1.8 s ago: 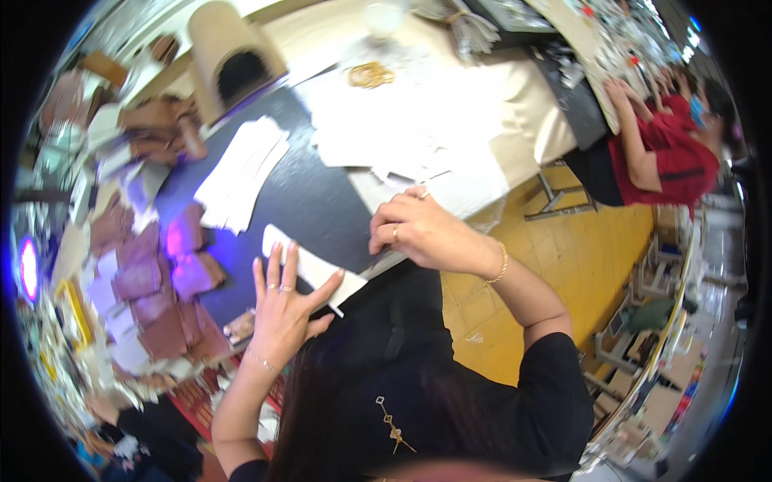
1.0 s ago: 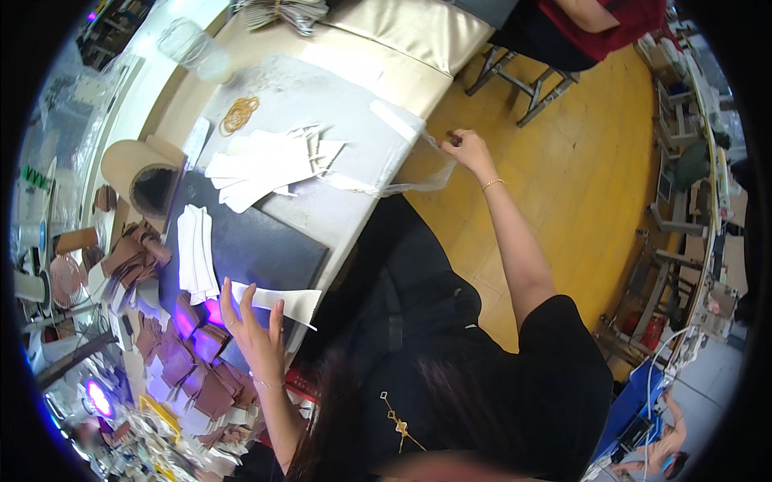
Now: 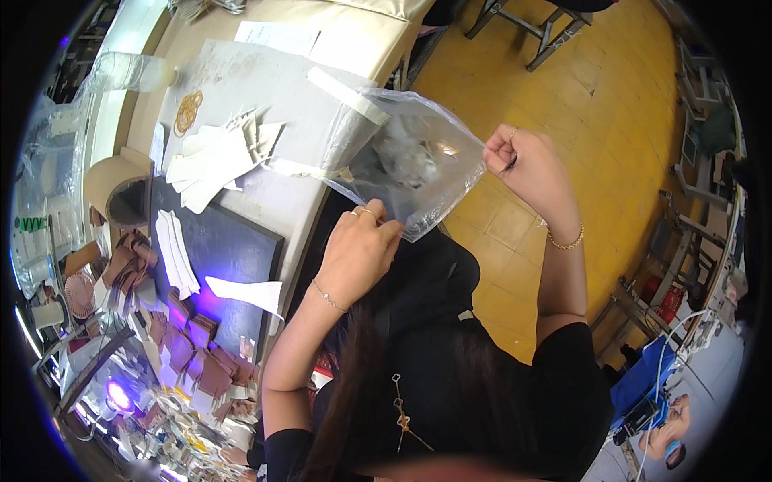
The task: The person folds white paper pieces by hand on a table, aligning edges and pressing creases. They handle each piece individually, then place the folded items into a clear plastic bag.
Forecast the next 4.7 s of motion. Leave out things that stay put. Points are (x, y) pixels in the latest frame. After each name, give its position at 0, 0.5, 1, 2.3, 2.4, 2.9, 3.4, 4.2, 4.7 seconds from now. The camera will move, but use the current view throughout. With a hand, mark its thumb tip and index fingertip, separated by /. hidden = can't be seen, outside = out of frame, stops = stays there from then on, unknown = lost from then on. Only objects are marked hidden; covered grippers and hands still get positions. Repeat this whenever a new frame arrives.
clear plastic bag: (410, 159) (400, 169) (398, 170) (434, 159) (434, 156) (423, 150) (390, 157) stops
small dark thread snips: (510, 160) (510, 175) (511, 179) (521, 165) (523, 164) (512, 160) (440, 158) (460, 127) (467, 120)
thin white strip: hidden hidden hidden hidden hidden hidden hidden (431, 130) (412, 130)
left hand: (395, 235)/(395, 231) (392, 251)/(393, 244) (396, 254)/(389, 247) (429, 163)/(434, 164) (427, 165)/(432, 164) (405, 177)/(407, 172) (392, 174)/(386, 172) (395, 134)/(406, 138) (400, 164)/(406, 152)
right hand: (488, 155)/(493, 153) (488, 171)/(497, 169) (487, 174)/(496, 171) (482, 170)/(497, 167) (483, 171)/(497, 168) (485, 166)/(495, 162) (417, 148)/(399, 143) (432, 121)/(426, 118) (424, 117)/(423, 119)

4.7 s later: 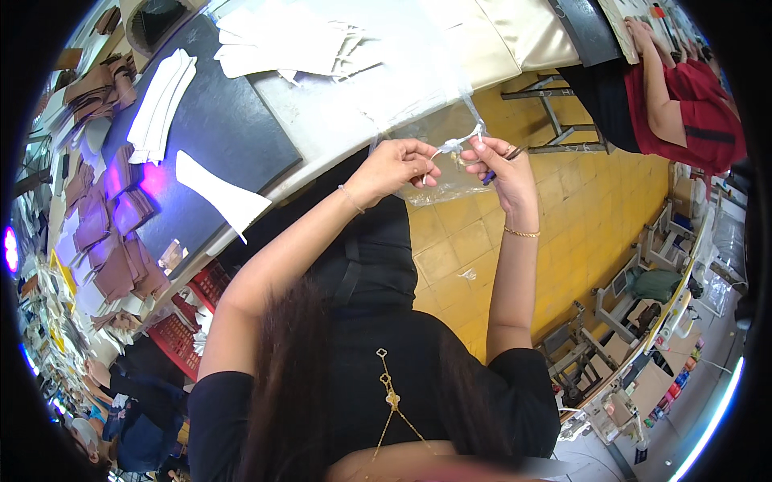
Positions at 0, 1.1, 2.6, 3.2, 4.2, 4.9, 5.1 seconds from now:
small dark thread snips: (502, 165) (483, 165) (429, 146) (470, 162) (362, 151) (591, 218) (550, 201)
thin white strip: (456, 143) (439, 151) hidden hidden (304, 177) (538, 195) (486, 176)
left hand: (431, 162)/(436, 156) (416, 160)/(420, 171) (412, 215)/(413, 184) (290, 223)/(293, 204) (293, 185)/(294, 169) (428, 184)/(431, 175) (442, 184)/(457, 155)
right hand: (474, 141)/(466, 141) (456, 155)/(450, 143) (435, 148)/(437, 147) (465, 166)/(468, 165) (320, 183)/(333, 191) (561, 215)/(560, 221) (513, 199)/(516, 209)

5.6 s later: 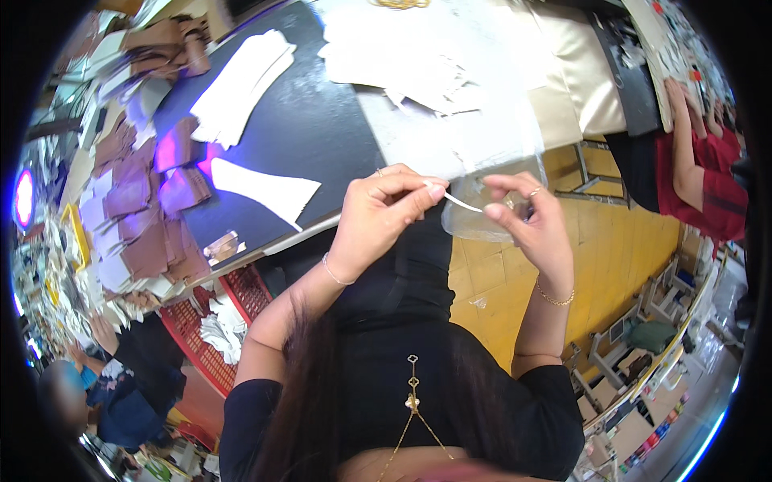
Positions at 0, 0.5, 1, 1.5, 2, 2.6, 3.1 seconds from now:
small dark thread snips: (521, 210) (396, 181) (360, 156) (347, 172) (341, 173) (343, 175) (362, 168)
thin white strip: (462, 204) (343, 194) (314, 167) (305, 184) (307, 184) (319, 184) (329, 184)
left hand: (436, 194)/(443, 187) (303, 211)/(292, 189) (295, 211)/(288, 184) (296, 221)/(288, 190) (295, 222)/(290, 183) (297, 222)/(291, 181) (310, 221)/(313, 184)
right hand: (485, 208)/(486, 192) (346, 195)/(356, 198) (321, 171)/(333, 177) (313, 184)/(325, 192) (311, 185)/(325, 194) (322, 182)/(341, 185) (334, 180)/(353, 184)

